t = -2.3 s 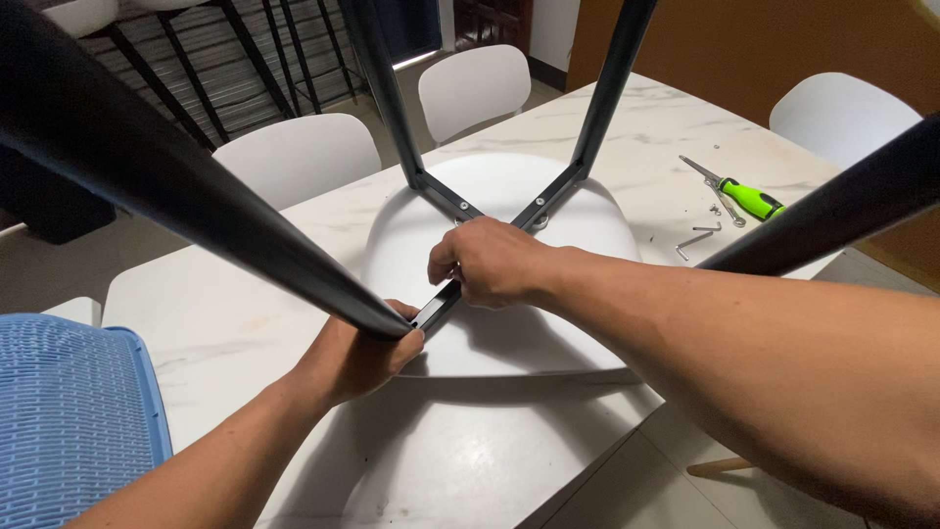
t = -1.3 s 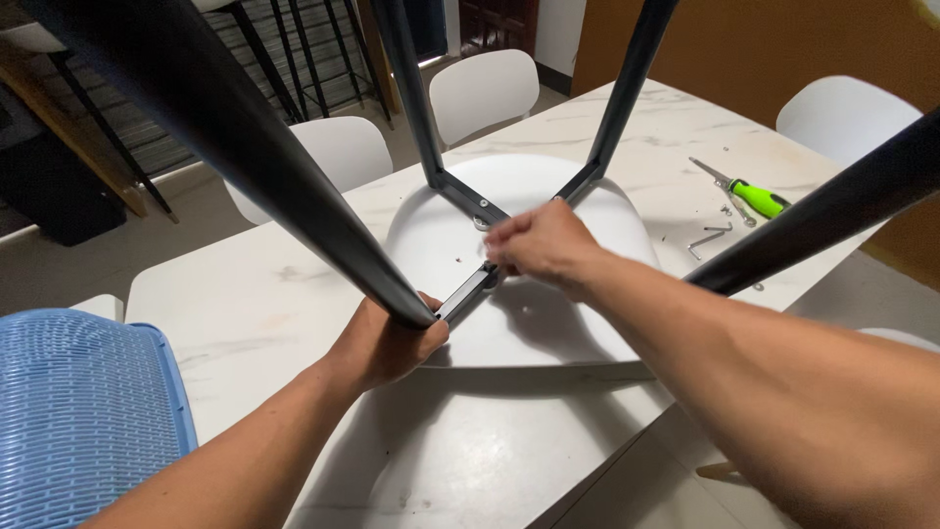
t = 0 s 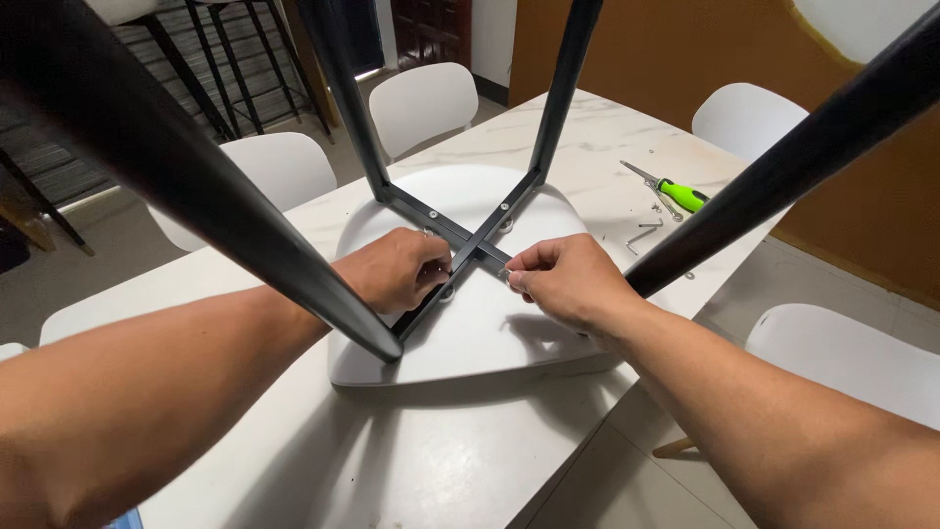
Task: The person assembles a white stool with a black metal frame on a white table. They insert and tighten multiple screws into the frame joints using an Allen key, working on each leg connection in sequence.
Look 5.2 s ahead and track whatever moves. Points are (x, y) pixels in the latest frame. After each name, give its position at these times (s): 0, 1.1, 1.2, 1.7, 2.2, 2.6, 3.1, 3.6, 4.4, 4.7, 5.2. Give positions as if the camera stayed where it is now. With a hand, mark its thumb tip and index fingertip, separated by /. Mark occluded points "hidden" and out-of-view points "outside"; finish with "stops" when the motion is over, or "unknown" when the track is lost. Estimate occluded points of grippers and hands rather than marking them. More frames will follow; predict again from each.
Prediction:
white stool with black metal legs: (474, 244) (474, 244) (474, 244) (474, 244) (474, 244) (474, 244) (474, 244) (474, 244) (473, 244) (461, 241) (437, 255)
small silver Allen key: (505, 273) (511, 292) (512, 296) (507, 303) (490, 347) (479, 382) (508, 381) (608, 366) hidden hidden hidden
long silver screw: (445, 273) (446, 268) (443, 251) (396, 330) (349, 410) (402, 453) (399, 457) (415, 468) stops
left hand: (440, 280)/(436, 279) (446, 259)/(434, 259) (437, 234)/(429, 242) (334, 255)/(346, 262) (339, 389)/(351, 396) (393, 424)/(390, 428) (388, 421)/(381, 437) (354, 371)/(317, 322) (312, 285)/(305, 271) (281, 244)/(274, 232) (266, 260)/(219, 183)
right hand: (513, 278)/(508, 278) (518, 301)/(515, 302) (519, 303)/(515, 304) (510, 311)/(506, 310) (494, 354)/(491, 359) (485, 392)/(484, 400) (512, 392)/(513, 402) (612, 376)/(612, 377) (638, 331)/(612, 292) (557, 346)/(542, 330) (440, 382)/(434, 380)

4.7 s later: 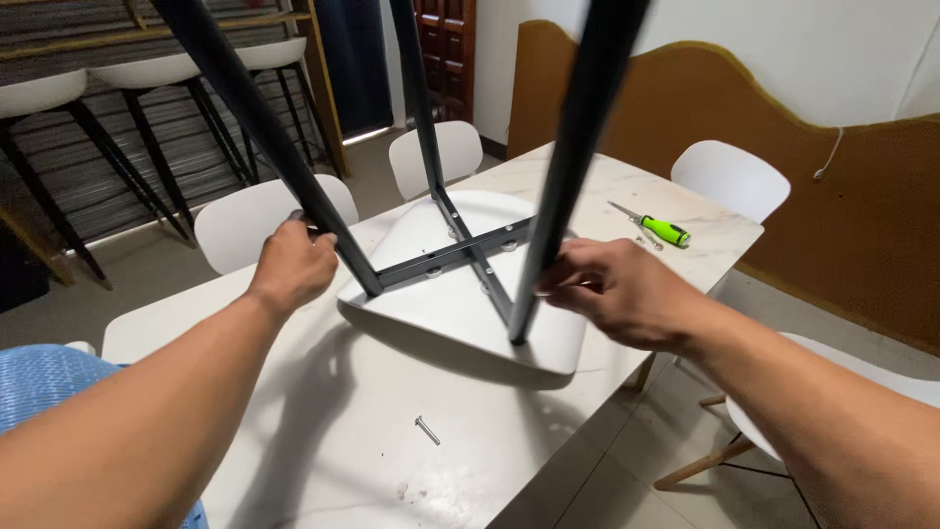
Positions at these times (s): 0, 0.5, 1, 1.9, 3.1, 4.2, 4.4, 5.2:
white stool with black metal legs: (472, 247) (453, 250) (451, 244) (476, 244) stops
small silver Allen key: hidden hidden hidden (584, 162) (510, 263) (449, 263) stops
left hand: (330, 237)/(323, 230) (319, 247)/(286, 190) (458, 232)/(432, 160) (350, 187)/(345, 180) (342, 157)/(330, 179) (339, 164)/(332, 183) stops
right hand: (545, 299)/(534, 292) (457, 323)/(452, 325) (586, 139)/(589, 139) (589, 164)/(597, 170) (524, 280)/(523, 272) (464, 259)/(455, 260) (465, 258)/(455, 260) (474, 261)/(455, 261)

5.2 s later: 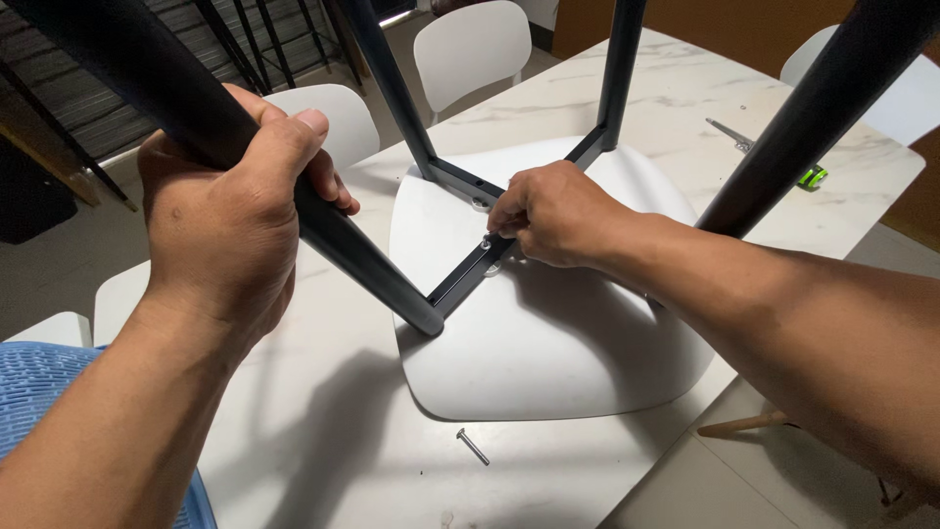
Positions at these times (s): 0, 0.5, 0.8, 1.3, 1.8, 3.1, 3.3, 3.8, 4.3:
small silver Allen key: (491, 237) (493, 238) (494, 236) (495, 234) (486, 237) (470, 246) (473, 256) (500, 239) (501, 234)
right hand: (524, 232)/(498, 231) (513, 233)/(498, 235) (516, 232)/(499, 235) (493, 219)/(515, 244) (477, 230)/(499, 246) (479, 252)/(462, 258) (475, 279)/(474, 267) (522, 258)/(515, 255) (528, 235)/(524, 234)

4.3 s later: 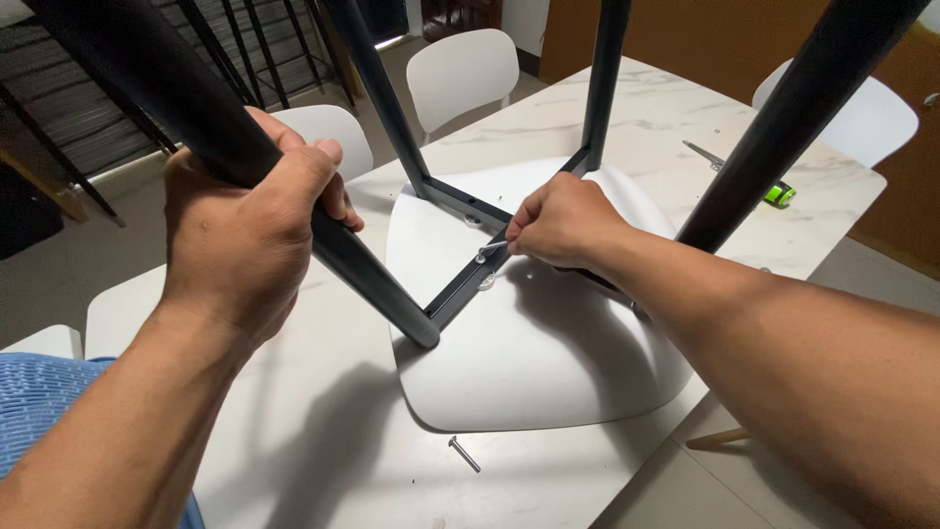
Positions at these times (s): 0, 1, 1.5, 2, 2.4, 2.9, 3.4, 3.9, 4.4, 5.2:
white stool with black metal legs: (513, 223) (533, 208) (535, 203) (535, 204) (536, 210) (535, 208) (536, 203) (528, 202) stops
small silver Allen key: (493, 245) (473, 240) (478, 247) (483, 255) (487, 251) (490, 244) (490, 244) (490, 243) (490, 243) hidden
left hand: (331, 152)/(325, 178) (305, 150)/(298, 158) (315, 153)/(302, 161) (311, 154)/(302, 157) (315, 151)/(307, 159) (313, 151)/(293, 151) (320, 148)/(308, 159) (313, 147)/(304, 157) (314, 146)/(302, 157) (315, 151)/(298, 163)
right hand: (519, 247)/(514, 246) (495, 232)/(471, 227) (469, 260)/(446, 259) (512, 268)/(488, 269) (504, 261)/(498, 254) (516, 238)/(500, 236) (465, 250)/(440, 236) (486, 290)/(483, 290) (516, 240)/(508, 239) (457, 255)/(435, 249)

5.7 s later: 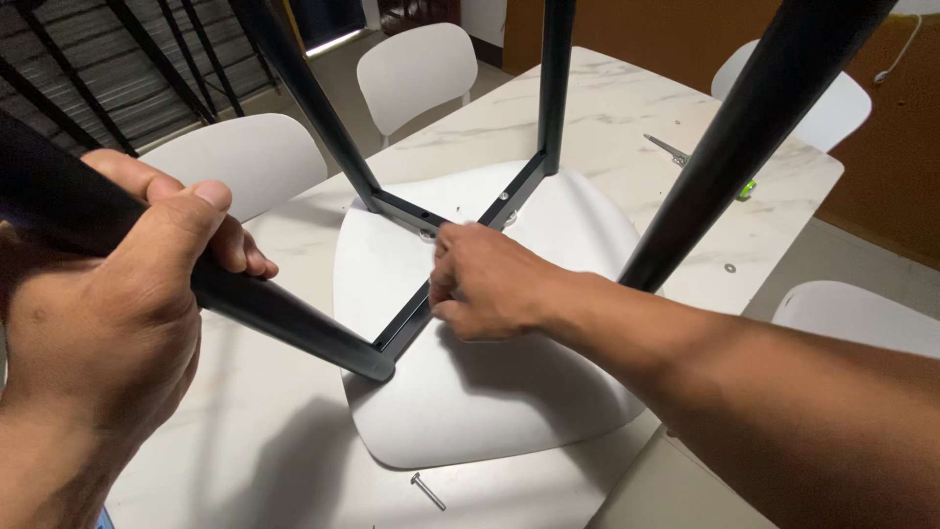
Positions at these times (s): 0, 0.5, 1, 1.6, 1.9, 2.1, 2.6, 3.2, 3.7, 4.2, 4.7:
white stool with black metal legs: (472, 237) (501, 233) (488, 223) (470, 235) (462, 233) (466, 234) (461, 231) (467, 234) stops
left hand: (216, 191)/(198, 210) (243, 186)/(239, 212) (241, 187)/(237, 218) (248, 191)/(233, 208) (259, 188)/(248, 211) (262, 192)/(251, 214) (258, 186)/(249, 209) (245, 183)/(245, 205) (249, 179)/(247, 199) (237, 183)/(233, 199) (235, 183)/(233, 205)
right hand: (443, 313)/(443, 310) (467, 270)/(457, 267) (468, 268)/(460, 262) (438, 247)/(442, 237) (430, 258)/(431, 242) (432, 260)/(432, 245) (437, 292)/(412, 292) (485, 275)/(467, 278) (471, 254)/(468, 255) (462, 229)/(459, 238) (433, 267)/(425, 242)

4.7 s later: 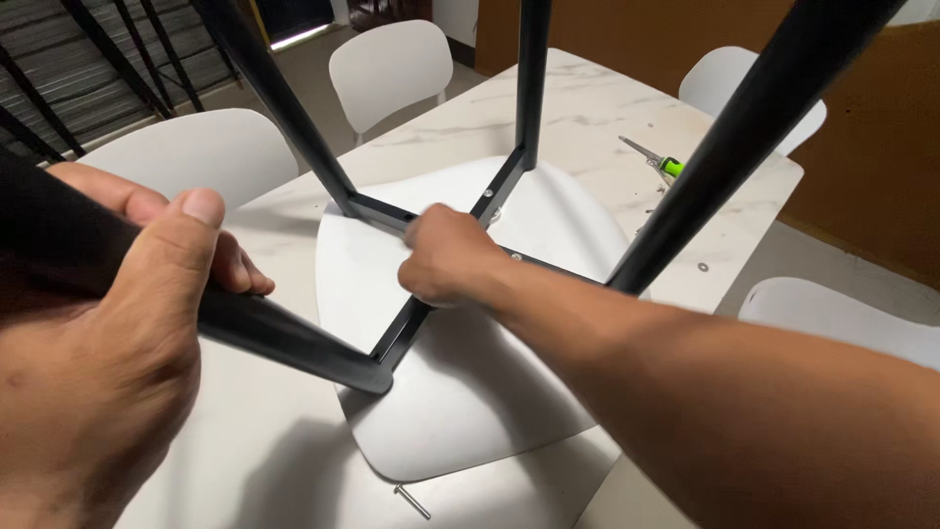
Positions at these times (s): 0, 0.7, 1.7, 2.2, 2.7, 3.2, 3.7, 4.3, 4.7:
white stool with black metal legs: (460, 237) (455, 234) (460, 230) (458, 235) (455, 235) (457, 246) (457, 245) (462, 265) (472, 272)
small silver Allen key: (435, 261) (436, 266) hidden hidden (451, 207) hidden hidden (481, 444) (473, 443)
long silver screw: (431, 276) (432, 275) hidden hidden (404, 255) (389, 272) (428, 441) (433, 469) (430, 462)
left hand: (206, 187)/(204, 211) (200, 187)/(189, 212) (227, 191)/(222, 225) (221, 189)/(224, 225) (219, 189)/(220, 222) (215, 182)/(217, 223) (204, 170)/(207, 206) (217, 166)/(217, 209) (232, 164)/(226, 218)
right hand: (417, 269)/(408, 242) (455, 280)/(443, 283) (423, 278)/(439, 278) (445, 273)/(430, 269) (418, 233)/(420, 238) (407, 263)/(414, 273) (442, 430)/(451, 443) (445, 455)/(458, 471) (448, 452)/(450, 468)

